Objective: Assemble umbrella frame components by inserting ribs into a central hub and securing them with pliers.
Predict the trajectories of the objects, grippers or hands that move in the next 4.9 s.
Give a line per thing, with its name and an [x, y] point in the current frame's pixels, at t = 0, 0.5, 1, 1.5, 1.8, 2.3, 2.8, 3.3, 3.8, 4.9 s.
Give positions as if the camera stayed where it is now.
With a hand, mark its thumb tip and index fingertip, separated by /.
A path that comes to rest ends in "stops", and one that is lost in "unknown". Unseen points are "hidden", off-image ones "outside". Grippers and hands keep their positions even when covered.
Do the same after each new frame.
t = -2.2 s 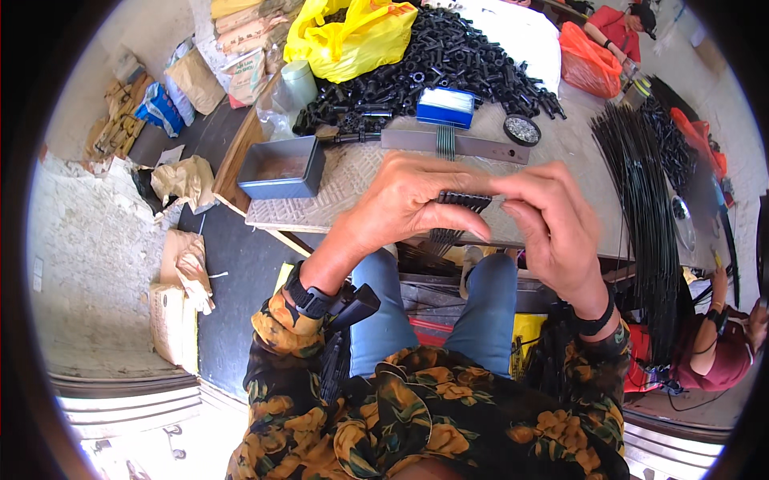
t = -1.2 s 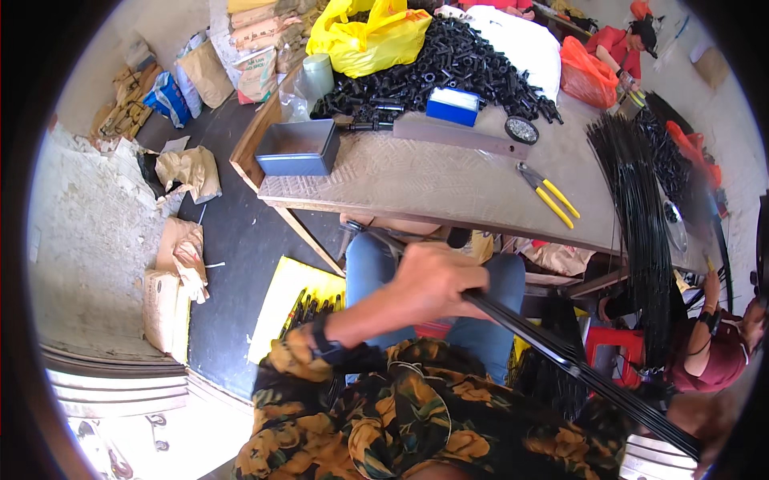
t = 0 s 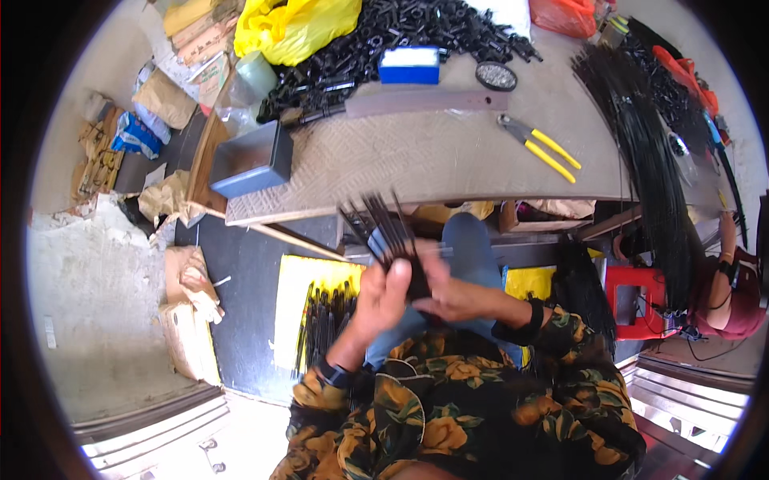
bundle of black umbrella ribs: [402, 258] [438, 265] [422, 267] [420, 266] [416, 268] [418, 272] [433, 288] [447, 297] [451, 292] [446, 284]
small black plastic notch hub: hidden hidden hidden hidden [442, 80] [442, 80] [444, 160] [436, 215] [434, 219] [430, 230]
long black plastic runner hub: hidden hidden hidden hidden hidden [449, 73] [462, 137] [455, 177] [444, 184] [438, 188]
left hand: [407, 262]/[426, 257] [435, 225]/[452, 233] [424, 229]/[435, 232] [423, 225]/[433, 229] [417, 224]/[428, 229] [415, 226]/[427, 230] [414, 223]/[431, 227] [435, 253]/[434, 243] [442, 257]/[433, 233] [435, 245]/[431, 232]
right hand: [415, 307]/[404, 291] [477, 66]/[462, 66] [459, 57]/[463, 49] [455, 68]/[459, 61] [446, 57]/[437, 46] [446, 84]/[457, 76] [444, 160]/[432, 147] [435, 201]/[431, 195] [425, 210]/[433, 202] [416, 214]/[435, 204]

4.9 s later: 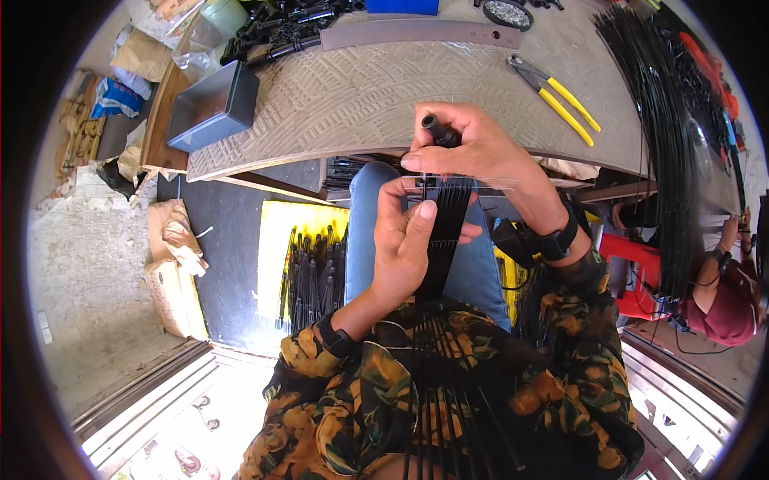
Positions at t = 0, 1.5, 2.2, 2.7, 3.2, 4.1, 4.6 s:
bundle of black umbrella ribs: [440, 252] [420, 261] [415, 258] [432, 251] [427, 251] [416, 257] [410, 269]
small black plastic notch hub: [425, 182] [386, 169] [387, 170] [433, 171] [429, 167] [403, 175] [380, 185]
long black plastic runner hub: [440, 131] [447, 211] [443, 206] [438, 129] [423, 124] [399, 134] [368, 142]
left hand: [430, 203]/[426, 184] [385, 190]/[384, 168] [384, 193]/[394, 169] [421, 191]/[433, 173] [419, 183]/[428, 165] [394, 186]/[409, 170] [362, 187]/[394, 168]
right hand: [408, 162]/[434, 151] [403, 198]/[406, 195] [412, 194]/[413, 198] [407, 131]/[402, 113] [404, 142]/[420, 97] [411, 190]/[452, 133] [394, 203]/[396, 206]

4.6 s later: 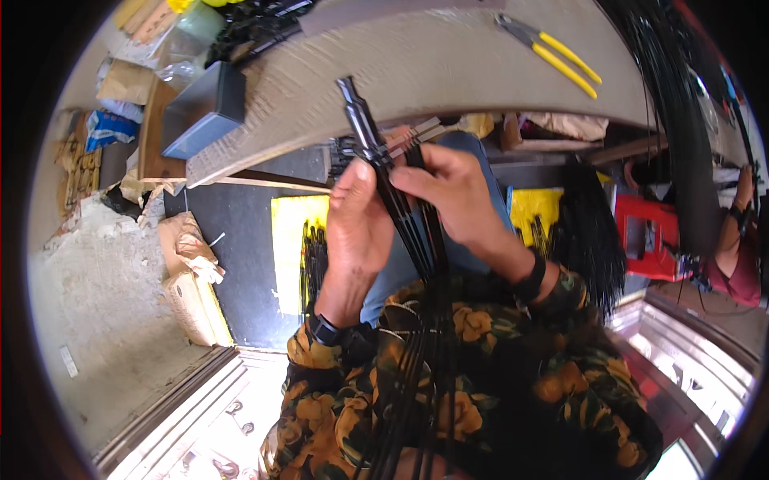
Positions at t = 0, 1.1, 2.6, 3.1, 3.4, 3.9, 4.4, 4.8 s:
bundle of black umbrella ribs: [421, 240] [400, 192] [335, 208] [321, 211] [325, 214] [322, 219] [309, 227] [312, 234]
long black plastic runner hub: [359, 116] [386, 83] [275, 148] [259, 157] [264, 166] [266, 182] [270, 204] [270, 215]
left hand: [358, 162]/[390, 139] [358, 197]/[369, 114] [293, 182]/[296, 161] [277, 186]/[284, 168] [278, 193]/[298, 168] [278, 210]/[302, 177] [293, 239]/[315, 195] [296, 248]/[318, 205]
right hand: [394, 175]/[397, 178] [399, 158]/[395, 140] [324, 187]/[329, 177] [318, 192]/[323, 182] [322, 199]/[331, 186] [320, 210]/[330, 200] [327, 230]/[341, 209] [332, 242]/[335, 192]

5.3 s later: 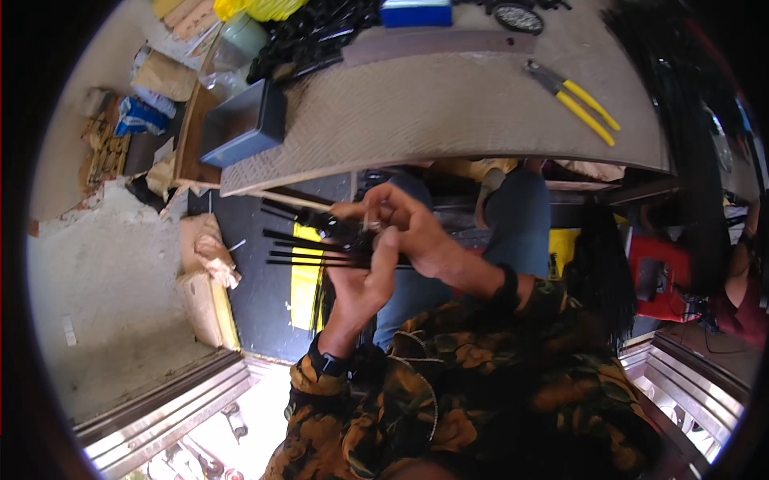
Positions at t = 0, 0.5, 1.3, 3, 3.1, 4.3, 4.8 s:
bundle of black umbrella ribs: [348, 250] [390, 221] [392, 247] [380, 296] [384, 299] [343, 263] [336, 268]
long black plastic runner hub: [329, 226] [400, 193] [411, 234] [406, 286] [410, 289] [338, 247] [341, 256]
yellow-handled pliers: [571, 97] [556, 84] [487, 233] [489, 302] [496, 307] [452, 201] [458, 249]
left hand: [389, 232]/[368, 214] [431, 217]/[424, 212] [420, 257]/[408, 241] [436, 319]/[451, 260] [431, 340]/[455, 278] [393, 253]/[351, 176] [414, 284]/[400, 203]
right hand: [378, 243]/[367, 205] [560, 100]/[576, 95] [515, 189]/[509, 186] [532, 260]/[521, 228] [541, 332]/[508, 316] [478, 191]/[448, 162] [481, 246]/[476, 222]

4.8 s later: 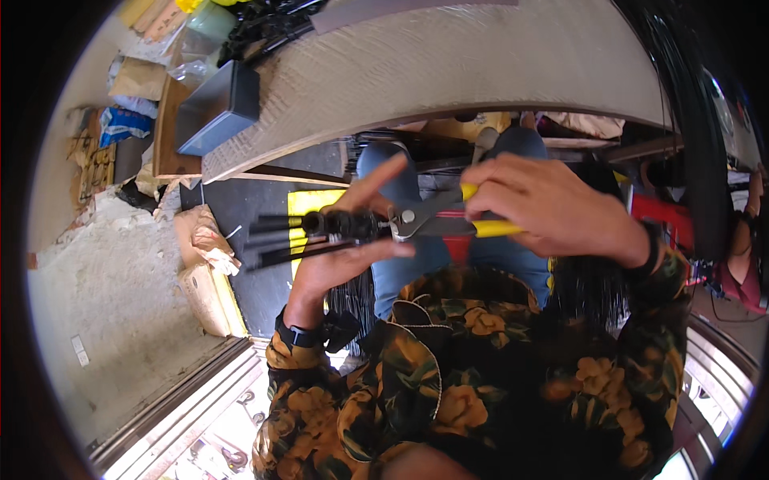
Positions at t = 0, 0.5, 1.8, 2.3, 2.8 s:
bundle of black umbrella ribs: [330, 238] [332, 256] [328, 181] [314, 209] [314, 214]
long black plastic runner hub: [335, 224] [352, 244] [338, 127] [287, 151] [285, 160]
yellow-handled pliers: [463, 211] [478, 252] [411, 234] [433, 175] [425, 183]
left hand: [416, 251]/[396, 164] [416, 281]/[422, 205] [293, 173]/[386, 168] [273, 202]/[345, 161] [272, 194]/[342, 172]
right hand: [487, 208]/[481, 182] [519, 278]/[485, 262] [462, 257]/[442, 297] [466, 203]/[474, 185] [445, 213]/[448, 186]

